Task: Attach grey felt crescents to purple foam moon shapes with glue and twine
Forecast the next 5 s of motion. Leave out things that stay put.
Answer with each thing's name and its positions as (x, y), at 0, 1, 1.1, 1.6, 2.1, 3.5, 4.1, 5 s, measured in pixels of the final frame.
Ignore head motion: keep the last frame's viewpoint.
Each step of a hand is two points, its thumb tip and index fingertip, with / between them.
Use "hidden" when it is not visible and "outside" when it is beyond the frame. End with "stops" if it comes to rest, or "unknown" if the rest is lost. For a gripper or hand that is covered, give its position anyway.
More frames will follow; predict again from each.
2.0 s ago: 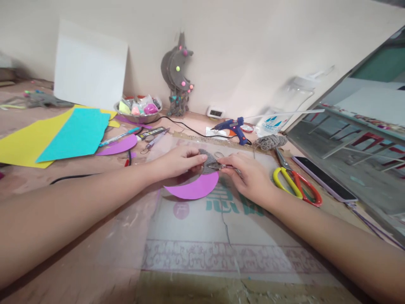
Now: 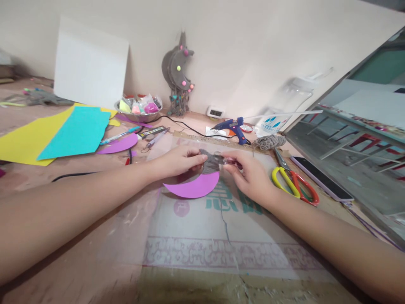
small metal thread snips: (225, 161) (233, 167) (234, 167) (233, 168) (235, 166) (234, 157) (220, 169) (218, 171)
left hand: (209, 158)/(201, 170) (210, 166)/(201, 171) (210, 165)/(201, 172) (211, 164)/(198, 172) (212, 164)/(200, 172) (208, 158)/(198, 171) stops
right hand: (225, 165)/(221, 157) (217, 167)/(222, 174) (217, 167)/(222, 174) (217, 168)/(221, 174) (218, 166)/(223, 173) (234, 163)/(229, 153) (222, 176)/(221, 166) (220, 177)/(219, 170)

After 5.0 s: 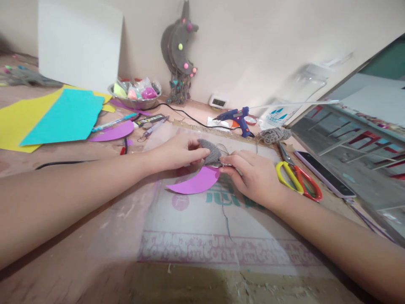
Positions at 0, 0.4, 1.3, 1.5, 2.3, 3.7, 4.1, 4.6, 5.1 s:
purple foam crescent partly covered in grey twine: (207, 174) (212, 170) (216, 166) (216, 166) (211, 171) (208, 173) (209, 173) (209, 173) (213, 168)
small metal thread snips: (220, 164) (242, 153) (241, 157) (241, 157) (227, 161) (221, 164) (222, 164) (220, 164) (237, 140)
left hand: (209, 153)/(199, 166) (211, 152)/(200, 164) (214, 159)/(203, 165) (214, 160)/(204, 166) (212, 151)/(199, 164) stops
right hand: (222, 169)/(221, 163) (230, 159)/(232, 150) (225, 157)/(230, 168) (225, 157)/(231, 167) (227, 168)/(222, 154) (223, 168)/(221, 162) (223, 169)/(222, 160) (222, 168)/(221, 162) (235, 148)/(233, 138)

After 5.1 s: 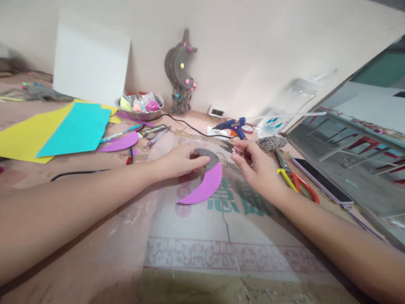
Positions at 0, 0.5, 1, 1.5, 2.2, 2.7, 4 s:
purple foam crescent partly covered in grey twine: (213, 177) (214, 176) (216, 171) (214, 172) (215, 162) (210, 161) (207, 159)
small metal thread snips: (234, 150) (193, 134) (186, 141) (186, 141) hidden hidden hidden
blue hot glue gun: (234, 125) (234, 125) (234, 125) (234, 125) (234, 125) (235, 125) (257, 148)
left hand: (211, 161)/(200, 172) (212, 160)/(200, 173) (211, 156)/(202, 169) (214, 157)/(201, 168) (210, 154)/(203, 159) (210, 153)/(202, 158) (210, 148)/(197, 154)
right hand: (233, 157)/(231, 148) (201, 140)/(193, 128) (226, 150)/(217, 152) (220, 159)/(222, 165) (247, 140)/(247, 143) (239, 134)/(240, 128) (248, 154)/(241, 163)

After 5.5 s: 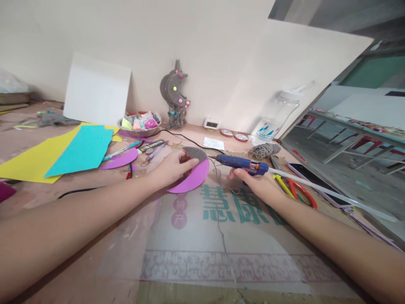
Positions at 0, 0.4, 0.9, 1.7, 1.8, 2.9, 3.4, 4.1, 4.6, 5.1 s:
purple foam crescent partly covered in grey twine: (200, 170) (200, 170) (201, 171) (201, 171) (201, 171) (202, 178) (204, 179) (206, 181) (204, 175) (207, 171)
blue hot glue gun: (241, 164) (239, 163) (246, 138) (230, 136) stops
left hand: (200, 159)/(192, 165) (200, 159)/(192, 165) (201, 160)/(193, 165) (202, 160)/(193, 166) (202, 160)/(193, 166) (202, 167)/(192, 171) (204, 169)/(195, 173) (205, 171)/(198, 176) (202, 161)/(192, 170) (202, 170)/(198, 176)
right hand: (234, 168)/(233, 179) (234, 168)/(233, 178) (237, 143)/(236, 148) (231, 146)/(234, 141) (236, 148)/(237, 142) (218, 164)/(220, 168) (220, 163)/(222, 168) (220, 162)/(223, 166) (215, 172)/(220, 183) (215, 170)/(220, 182)

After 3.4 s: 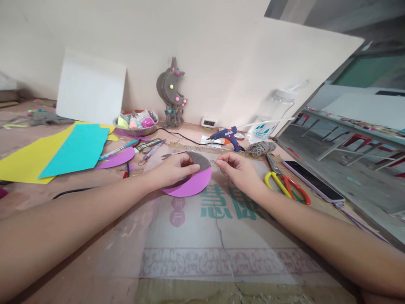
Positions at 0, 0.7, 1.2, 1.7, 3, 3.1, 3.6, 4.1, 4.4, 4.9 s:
purple foam crescent partly covered in grey twine: (201, 177) (203, 179) (201, 173) (204, 169) (202, 172) (204, 170) (211, 158) (213, 167) (212, 163) (215, 168)
left hand: (202, 167)/(193, 171) (203, 169)/(195, 174) (200, 159)/(190, 168) (200, 169)/(195, 174) (200, 161)/(191, 170) (200, 161)/(191, 169) (200, 159)/(189, 171) (199, 159)/(191, 173) (196, 157)/(189, 169) (200, 163)/(188, 171)
right hand: (217, 161)/(219, 166) (218, 160)/(221, 164) (212, 170)/(217, 181) (212, 168)/(218, 180) (210, 170)/(212, 178) (211, 169)/(212, 178) (221, 162)/(221, 169) (219, 180)/(217, 183) (225, 165)/(226, 172) (225, 160)/(224, 163)

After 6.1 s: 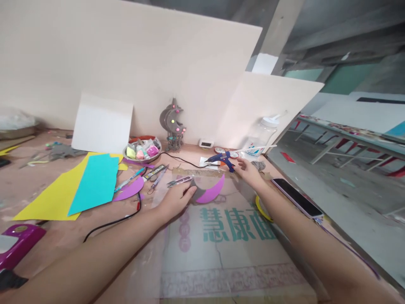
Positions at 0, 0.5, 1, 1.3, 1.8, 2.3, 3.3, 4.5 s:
purple foam crescent partly covered in grey twine: (206, 195) (204, 196) (203, 195) (205, 195) (199, 193) (201, 185) (199, 189) (201, 189)
blue hot glue gun: (221, 157) (221, 158) (232, 154) (239, 175) (231, 192) (226, 201) (220, 203) (222, 201)
right hand: (234, 166)/(235, 160) (220, 167)/(224, 163) (227, 162)/(227, 164) (229, 181)/(225, 182) (223, 198)/(220, 199) (218, 210)/(220, 206) (213, 210)/(222, 210) (214, 207)/(226, 210)

